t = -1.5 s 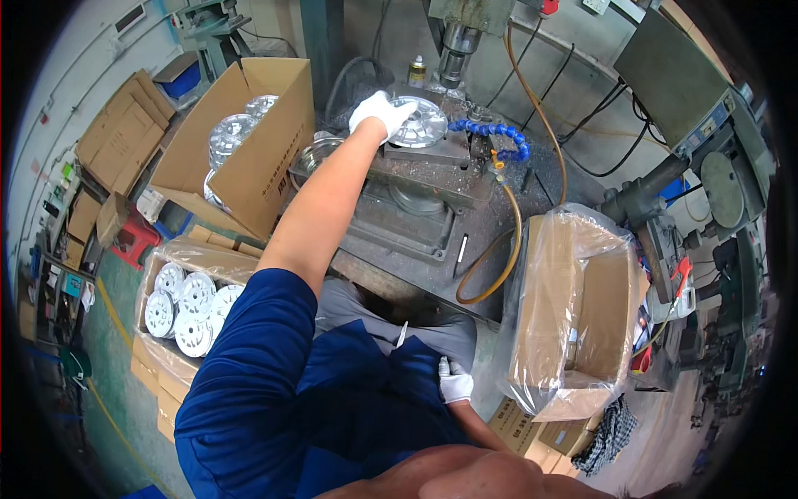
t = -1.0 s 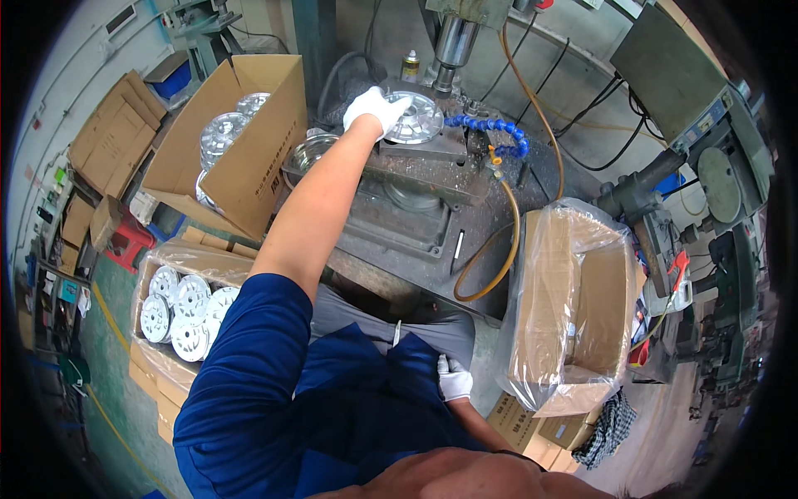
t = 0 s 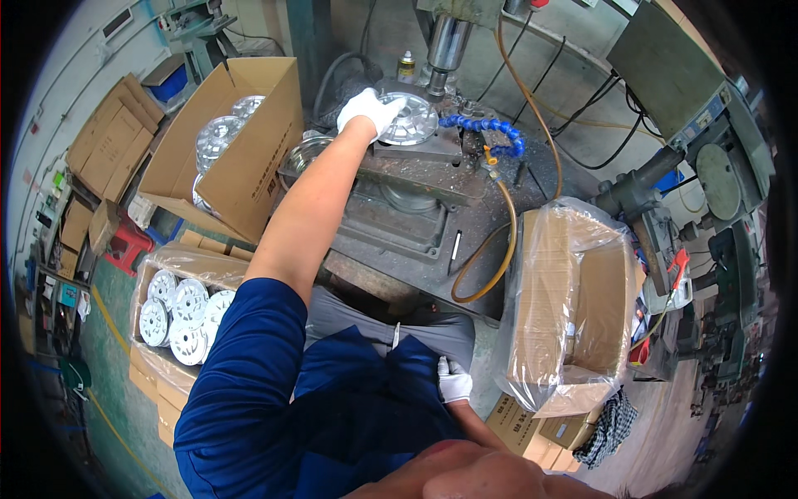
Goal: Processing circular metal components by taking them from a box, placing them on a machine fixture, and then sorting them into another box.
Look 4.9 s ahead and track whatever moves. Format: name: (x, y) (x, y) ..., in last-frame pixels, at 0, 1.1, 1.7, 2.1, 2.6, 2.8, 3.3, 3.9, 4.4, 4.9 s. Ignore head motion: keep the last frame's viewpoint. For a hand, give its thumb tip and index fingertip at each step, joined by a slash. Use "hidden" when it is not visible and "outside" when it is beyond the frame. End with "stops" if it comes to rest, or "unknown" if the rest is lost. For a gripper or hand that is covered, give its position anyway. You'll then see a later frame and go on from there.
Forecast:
round silver metal disc: hidden (371, 289) (602, 308) (583, 311) (519, 301) (516, 298) (517, 297) (524, 300) hidden hidden
round silver metal disc: (153, 322) (153, 322) (153, 322) (153, 322) (153, 322) (153, 322) (153, 322) (153, 322) (153, 323) (236, 314)
plastic-lined cardboard box: (571, 308) (571, 308) (571, 308) (564, 311) (555, 313) stops
right hand: (442, 358)/(444, 371) (426, 350)/(430, 327) (609, 312)/(610, 312) (592, 311)/(594, 311) (530, 291)/(532, 298) (524, 292)/(531, 293) (526, 291)/(534, 291) (540, 296)/(545, 299) (604, 310)/(599, 299) (469, 344)/(470, 329)

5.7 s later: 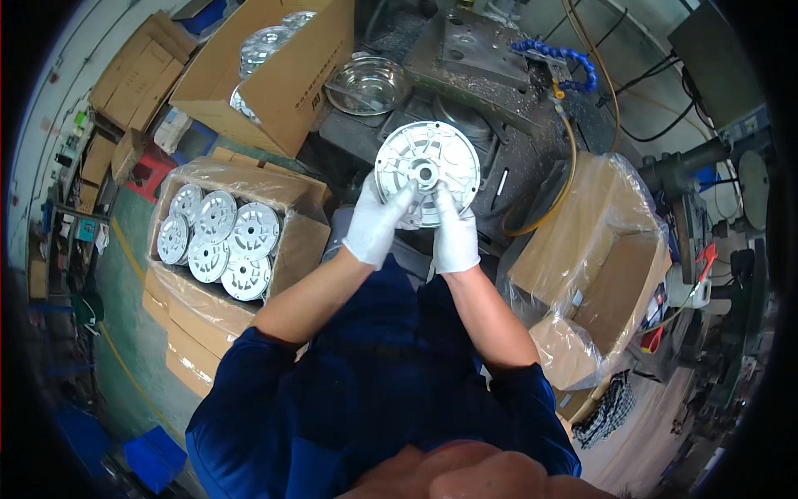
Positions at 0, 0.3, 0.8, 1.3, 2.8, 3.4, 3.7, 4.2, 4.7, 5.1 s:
round silver metal disc: (426, 173) (436, 180) (452, 41) (474, 41) (472, 39) (476, 38) (470, 36) (472, 39) stops
left hand: (408, 177)/(393, 162) (425, 174)/(399, 143) (455, 30)/(419, 20) (477, 32)/(439, 25) (477, 28)/(435, 15) (485, 32)/(440, 25) (474, 27)/(429, 20) (471, 29)/(430, 24) (476, 30)/(435, 30) (472, 31)/(433, 31)
right hand: (440, 188)/(433, 174) (469, 186)/(462, 173) (448, 269)/(441, 261) (451, 292)/(448, 286) (450, 291)/(453, 282) (446, 287)/(450, 278) (448, 291)/(452, 282) stops

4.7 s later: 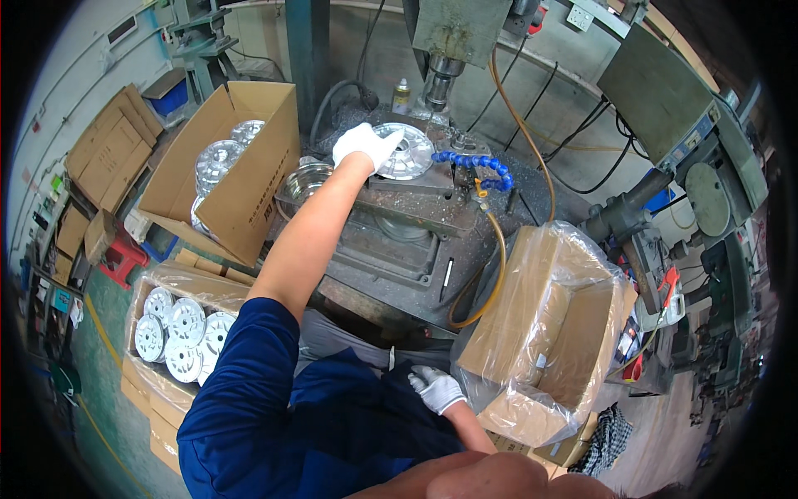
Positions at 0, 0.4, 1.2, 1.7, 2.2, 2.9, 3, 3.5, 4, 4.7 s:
round silver metal disc: (401, 151) (400, 152) (401, 150) (401, 150) (402, 151) (401, 150) (401, 149) (405, 146) (357, 145) (391, 304)
right hand: (411, 377)/(415, 369) (412, 378)/(416, 369) (411, 372)/(413, 369) (411, 372)/(412, 370) (411, 372)/(413, 369) (414, 370)/(416, 368) (415, 370)/(417, 368) (420, 369)/(419, 368) (423, 372)/(421, 370) (416, 347)/(434, 321)

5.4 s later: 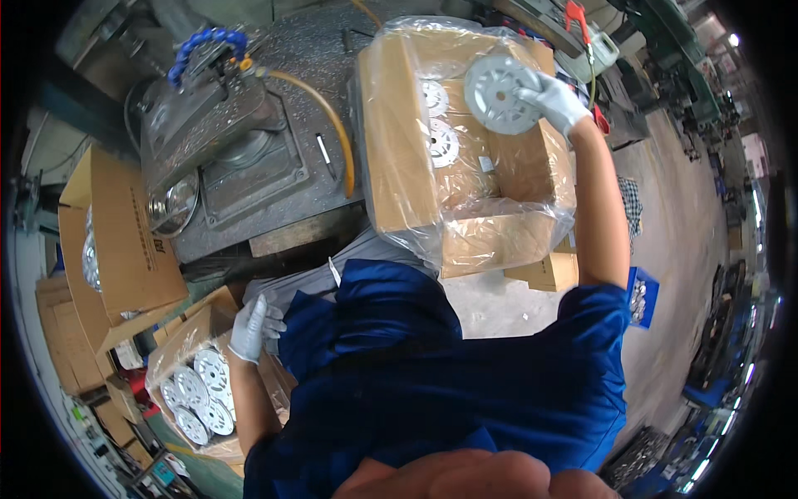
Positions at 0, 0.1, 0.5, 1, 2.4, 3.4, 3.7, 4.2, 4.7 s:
round silver metal disc: (504, 94) (490, 124) (446, 188) (442, 193) hidden hidden hidden hidden hidden
round silver metal disc: (192, 425) (192, 425) (192, 425) (192, 425) (192, 426) (172, 358) (250, 267) (243, 252) (245, 237)
left hand: (261, 296)/(274, 297) (267, 298)/(276, 299) (294, 305)/(296, 300) (305, 297)/(303, 291) (191, 434)/(195, 422) (182, 376)/(184, 378) (286, 307)/(254, 277) (234, 251)/(201, 237) (239, 238)/(191, 213)
right hand: (514, 98)/(515, 87) (493, 119)/(491, 111) (437, 179)/(438, 172) (441, 185)/(444, 175) (317, 234)/(313, 227) (268, 287)/(258, 273) (261, 258)/(252, 249) (277, 210)/(264, 228) (263, 222)/(253, 216)

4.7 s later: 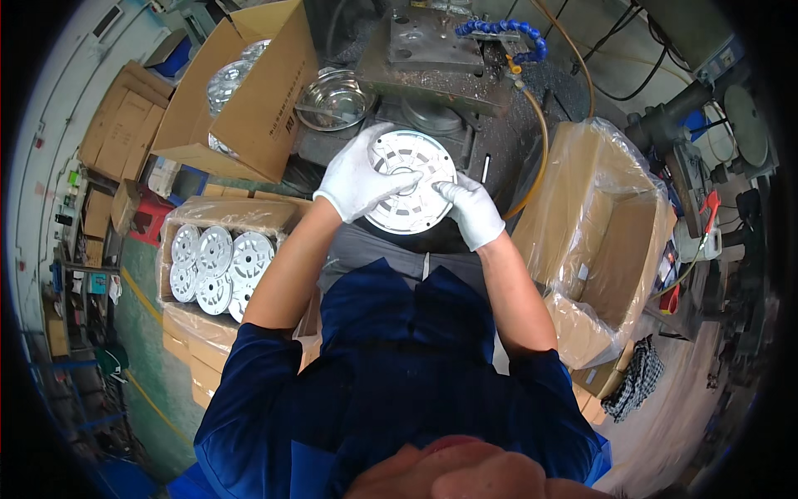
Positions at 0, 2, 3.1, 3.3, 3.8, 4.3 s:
round silver metal disc: (407, 182) (419, 34) (421, 35) (421, 35) (412, 39) (411, 31)
left hand: (407, 179)/(380, 126) (424, 28)/(388, 32) (421, 27)/(386, 33) (422, 27)/(388, 33) (409, 27)/(382, 31) (386, 5)/(368, 15)
right hand: (436, 184)/(426, 173) (449, 277)/(444, 277) stops

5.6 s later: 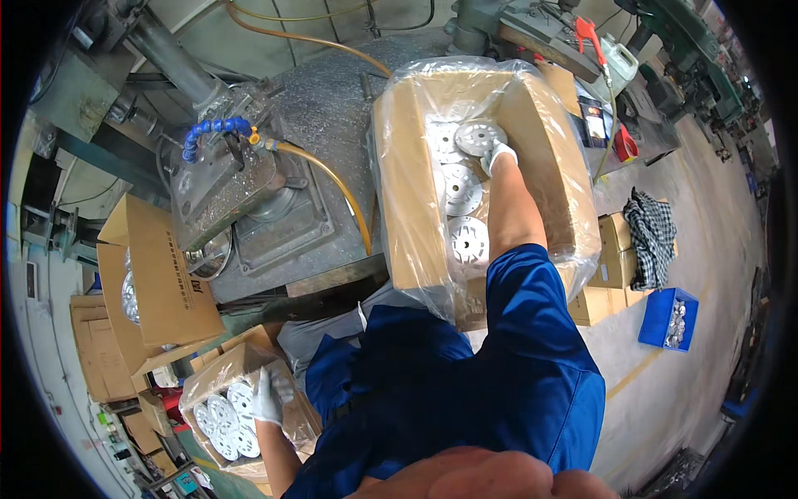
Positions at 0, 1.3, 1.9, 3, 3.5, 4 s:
round silver metal disc: (480, 138) hidden hidden (456, 155) stops
round silver metal disc: (222, 413) (222, 413) (230, 406) (297, 311) (241, 288) (209, 160)
left hand: (261, 370)/(278, 371) (227, 423)/(229, 431) (221, 408)/(224, 413) (249, 342)/(234, 318) (229, 286)/(212, 277) (189, 161)/(183, 169)
right hand: (491, 137)/(488, 141) (385, 302)/(400, 295) (353, 311)/(358, 308) (303, 291)/(293, 265) (330, 291)/(325, 282) (384, 313)/(378, 312)

